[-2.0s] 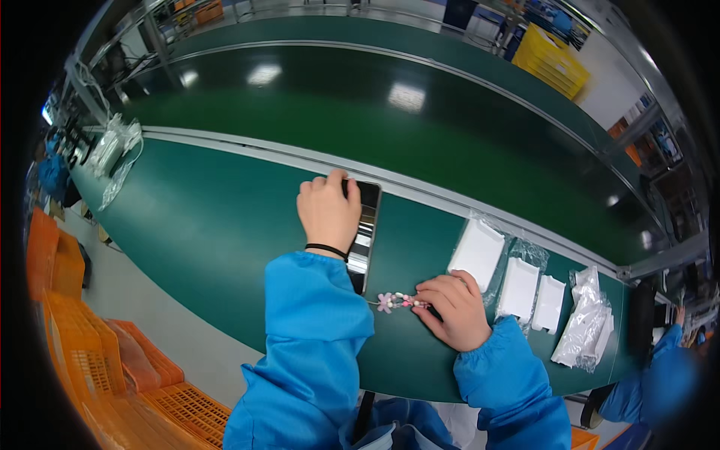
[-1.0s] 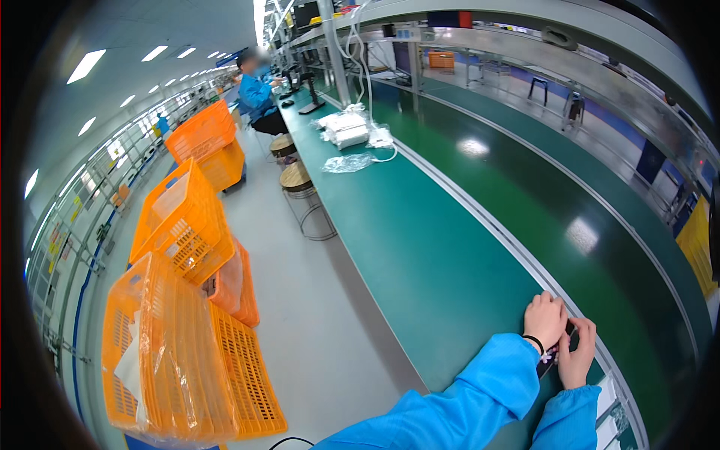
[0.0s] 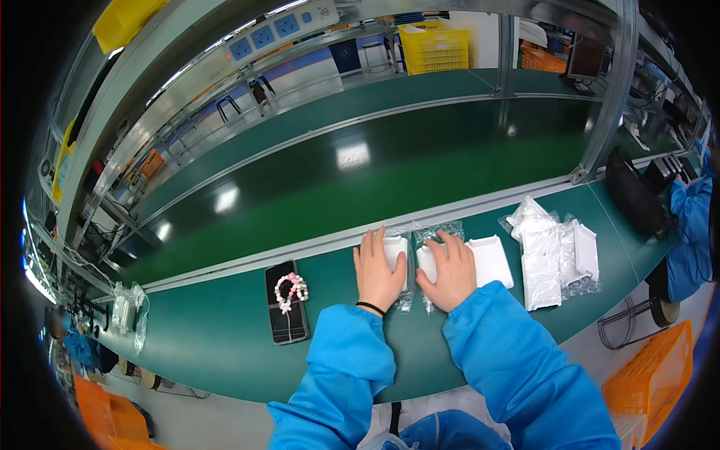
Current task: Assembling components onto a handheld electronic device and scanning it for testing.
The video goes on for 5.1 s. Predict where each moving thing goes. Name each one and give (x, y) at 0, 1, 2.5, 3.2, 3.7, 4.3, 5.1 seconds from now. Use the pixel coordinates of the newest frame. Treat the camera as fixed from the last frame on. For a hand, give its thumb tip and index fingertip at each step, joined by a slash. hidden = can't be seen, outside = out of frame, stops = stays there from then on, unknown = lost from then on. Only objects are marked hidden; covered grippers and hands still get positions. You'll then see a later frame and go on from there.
white plastic battery cover: (394, 259) (394, 259) (394, 259) (394, 259) (394, 259) (411, 239) (389, 245)
white plastic battery cover: (433, 262) (433, 262) (433, 262) (433, 262) (433, 262) (445, 254) (447, 257)
left hand: (401, 257)/(381, 227) outside unknown
right hand: (421, 272)/(431, 240) (425, 259)/(436, 234) (424, 265)/(431, 239) (422, 266)/(429, 238) (425, 271)/(444, 235) (443, 258)/(452, 233) (440, 255)/(457, 234)

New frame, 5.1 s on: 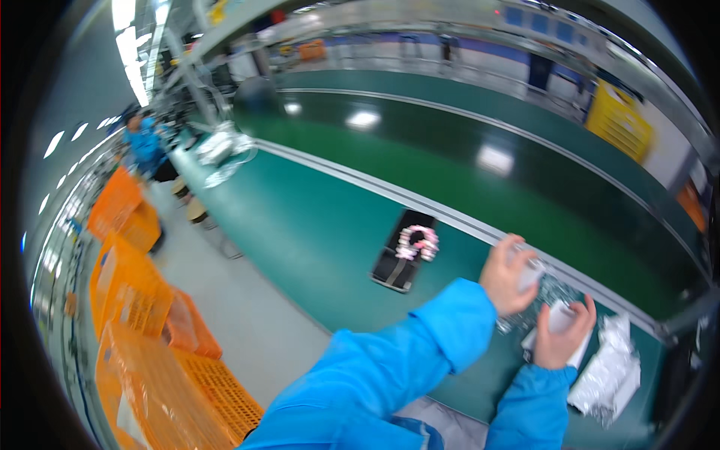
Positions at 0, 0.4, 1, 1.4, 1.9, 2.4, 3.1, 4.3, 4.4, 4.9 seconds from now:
white plastic battery cover: (559, 318) (563, 320) (561, 318) (576, 316) (577, 315) (569, 319) (564, 310) stops
left hand: (531, 284)/(532, 254) (539, 292)/(538, 263) (533, 291)/(529, 239) (534, 281)/(507, 227) (533, 278)/(517, 234) (539, 296)/(522, 237) (535, 286)/(520, 234) (537, 297)/(528, 242) (538, 297)/(529, 241) unknown
right hand: (548, 311)/(572, 306) (545, 311)/(590, 300) (533, 313)/(595, 296) (542, 307)/(588, 297) (544, 307)/(587, 298) (539, 309)/(587, 299) (534, 307)/(579, 294) stops

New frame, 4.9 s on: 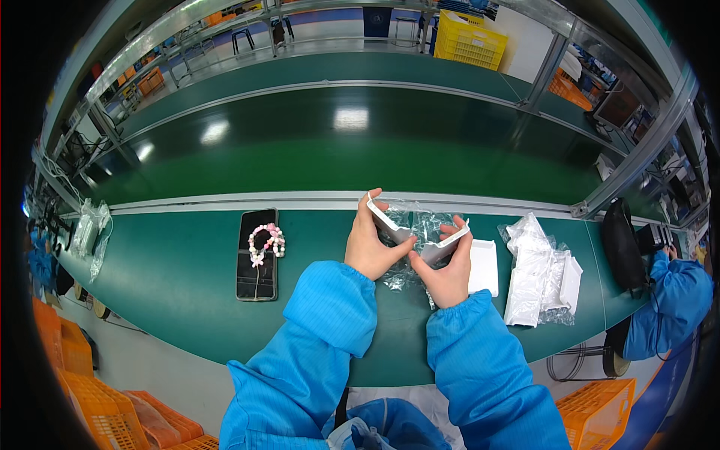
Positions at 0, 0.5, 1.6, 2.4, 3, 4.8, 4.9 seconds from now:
white plastic battery cover: (388, 222) (389, 222) (416, 222) (393, 217) hidden hidden hidden
white plastic battery cover: (446, 245) (445, 246) (465, 241) (455, 240) hidden hidden hidden
right hand: (412, 257)/(456, 218) (412, 258)/(455, 218) (427, 254)/(463, 218) (416, 255)/(458, 218) unknown

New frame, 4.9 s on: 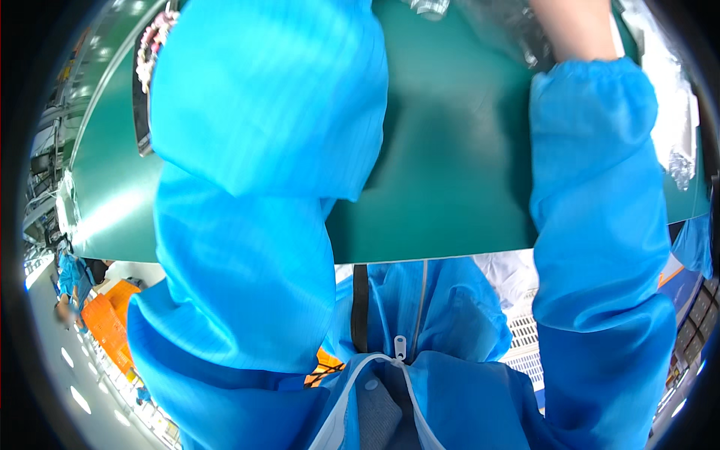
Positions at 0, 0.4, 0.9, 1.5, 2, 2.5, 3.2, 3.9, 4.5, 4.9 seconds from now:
white plastic battery cover: hidden outside outside outside outside outside outside (475, 9) stops

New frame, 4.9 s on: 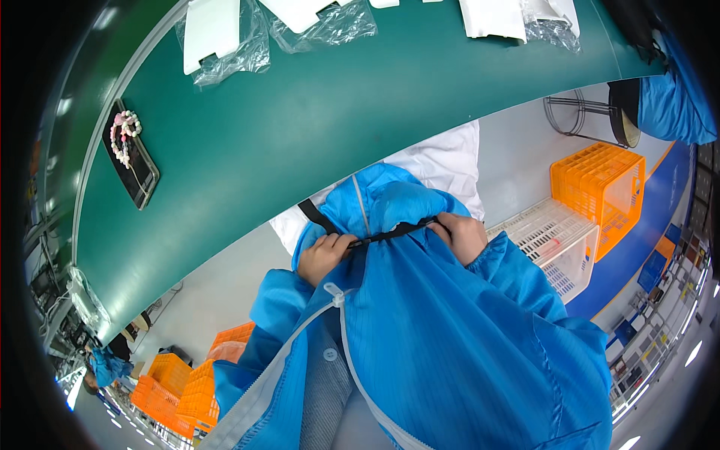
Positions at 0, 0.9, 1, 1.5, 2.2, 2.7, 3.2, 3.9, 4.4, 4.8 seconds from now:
white plastic battery cover: (212, 32) (212, 32) (212, 32) (212, 32) (212, 32) (241, 18) (231, 17) (211, 13) (210, 32) (218, 49)
white plastic battery cover: (304, 10) (304, 10) (304, 10) (304, 10) (304, 10) outside outside (291, 4) outside outside
left hand: (347, 252)/(351, 239) (366, 264)/(371, 250) (359, 268)/(365, 254) (357, 264)/(356, 256) (269, 132)/(262, 119) (265, 15)/(202, 13) (252, 16)/outside (233, 3)/outside (155, 27)/outside (149, 31)/outside
right hand: (428, 228)/(435, 224) (433, 255)/(445, 239) (435, 253)/(446, 238) (431, 241)/(428, 229) (401, 257)/(392, 235) (284, 21)/outside (269, 14)/outside (273, 19)/outside outside outside

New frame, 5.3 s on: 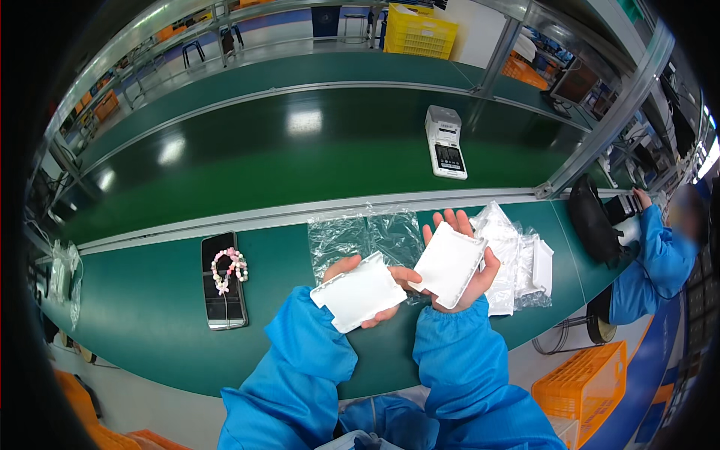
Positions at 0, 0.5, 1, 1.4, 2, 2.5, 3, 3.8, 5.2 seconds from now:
white plastic battery cover: (358, 292) (358, 286) (337, 259) (339, 252) (340, 249) (358, 246) (358, 246) (336, 225) (339, 255)
white plastic battery cover: (449, 264) (428, 257) (455, 152) (431, 150) (421, 147) (429, 166) (423, 166) (411, 164) (373, 175)
white handheld payment terminal: (446, 143) (446, 143) (446, 143) (434, 137) (425, 135) (429, 143) (421, 145) (411, 145) (377, 157)
left hand: (346, 246)/(419, 282) (341, 242)/(415, 264) (304, 228)/(358, 200) (305, 223)/(351, 199) (308, 218)/(353, 198) (336, 216)/(365, 196) (335, 218)/(368, 205) (353, 218)/(338, 200) (356, 254)/(331, 221)
right hand: (491, 248)/(460, 211) (452, 242)/(411, 220) (437, 155)/(465, 150) (414, 156)/(439, 155) (410, 149)/(432, 147) (416, 142)/(416, 111) (406, 137)/(403, 105) (394, 122)/(392, 105) (350, 124)/(353, 109)

